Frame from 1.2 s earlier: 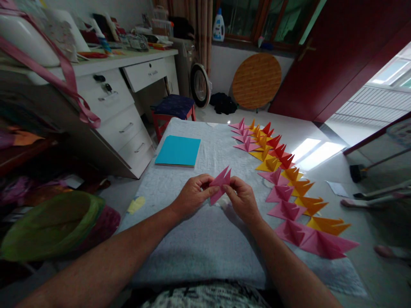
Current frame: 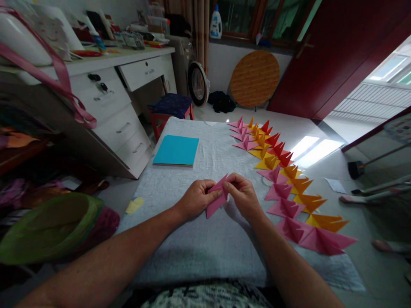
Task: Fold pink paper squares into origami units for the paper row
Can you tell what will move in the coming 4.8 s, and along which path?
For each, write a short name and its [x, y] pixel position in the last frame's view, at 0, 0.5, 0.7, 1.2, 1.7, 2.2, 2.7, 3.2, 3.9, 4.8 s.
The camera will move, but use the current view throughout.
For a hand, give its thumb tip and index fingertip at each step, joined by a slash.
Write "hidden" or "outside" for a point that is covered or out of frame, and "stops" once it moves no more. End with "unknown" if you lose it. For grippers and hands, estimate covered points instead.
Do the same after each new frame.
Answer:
pink folded origami paper: [218, 197] [219, 199] [219, 198] [220, 202] [213, 186] [215, 188] [214, 190] [213, 189] [214, 189] [214, 184]
left hand: [225, 192]/[220, 199] [227, 196]/[219, 202] [226, 195]/[219, 201] [229, 197]/[220, 204] [213, 179]/[210, 168] [214, 181]/[214, 168] [208, 195]/[212, 190] [209, 185]/[207, 188] [207, 182]/[203, 186] [214, 194]/[216, 192]
right hand: [223, 184]/[226, 188] [232, 178]/[233, 183] [234, 176]/[233, 178] [226, 180]/[229, 187] [228, 190]/[218, 182] [223, 193]/[213, 188] [219, 191]/[215, 192] [221, 184]/[219, 183] stops

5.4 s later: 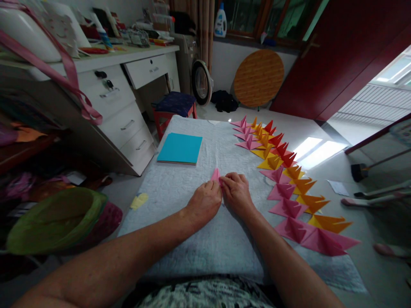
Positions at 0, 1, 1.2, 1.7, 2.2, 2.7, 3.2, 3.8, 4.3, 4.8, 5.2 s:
pink folded origami paper: [216, 180] [217, 180] [216, 179] [217, 182] [217, 187] [217, 187] [216, 187] [210, 186] [215, 186] [219, 190] [220, 182]
left hand: [216, 194]/[219, 190] [217, 194]/[220, 189] [217, 194]/[221, 188] [215, 193]/[220, 189] [213, 194]/[217, 190] [208, 198]/[210, 192] [209, 187]/[210, 190] [216, 176]/[214, 182] [214, 184]/[214, 177] [212, 192]/[219, 190] [214, 186]/[214, 189]
right hand: [223, 182]/[218, 182] [223, 182]/[218, 172] [221, 182]/[214, 173] [221, 179]/[220, 169] [224, 187]/[217, 184] [227, 192]/[224, 190] [223, 187]/[224, 187] [222, 193]/[212, 180] [223, 188]/[216, 185] [228, 192]/[223, 194] [225, 189]/[222, 191]

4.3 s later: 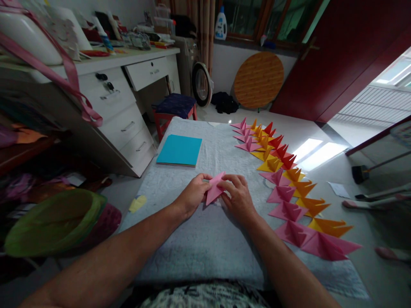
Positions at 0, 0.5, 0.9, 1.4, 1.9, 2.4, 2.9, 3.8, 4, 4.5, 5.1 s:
pink folded origami paper: [215, 188] [218, 192] [220, 184] [220, 184] [220, 184] [219, 182] [220, 184] [219, 184] [220, 181] [220, 183] [221, 186]
left hand: [214, 186]/[213, 179] [211, 194]/[218, 192] [214, 189]/[213, 191] [213, 183]/[212, 187] [213, 185]/[215, 182] [213, 200]/[215, 196] [213, 201]/[213, 200] [218, 201]/[224, 197] [220, 202]/[227, 197] [216, 203]/[224, 196] [212, 185]/[219, 183]
right hand: [222, 191]/[216, 187] [227, 194]/[222, 197] [225, 191]/[221, 193] [225, 186]/[226, 191] [226, 185]/[227, 192] [222, 188]/[224, 190] [227, 189]/[227, 180] [225, 192]/[216, 184] [220, 195]/[212, 184] [223, 184]/[222, 173] [233, 187]/[224, 183]

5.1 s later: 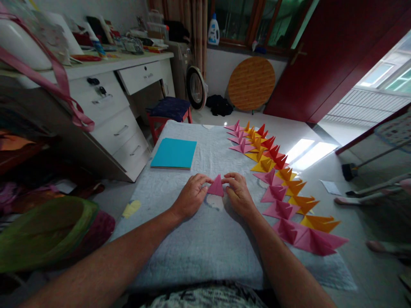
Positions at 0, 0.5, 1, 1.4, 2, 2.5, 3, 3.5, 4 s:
pink folded origami paper: [216, 187] [214, 197] [214, 192] [214, 193] [214, 195] [215, 193] [210, 197] [207, 200] [205, 200]
left hand: [207, 187]/[214, 185] [211, 193]/[213, 186] [215, 189]/[212, 194] [217, 190]/[219, 195] [219, 189]/[220, 190] [220, 192]/[216, 194] [220, 189]/[218, 190] stops
right hand: [228, 188]/[219, 184] [218, 200]/[218, 199] [222, 189]/[222, 189] [217, 191]/[217, 193] [219, 190]/[217, 192] [221, 188]/[222, 194] stops

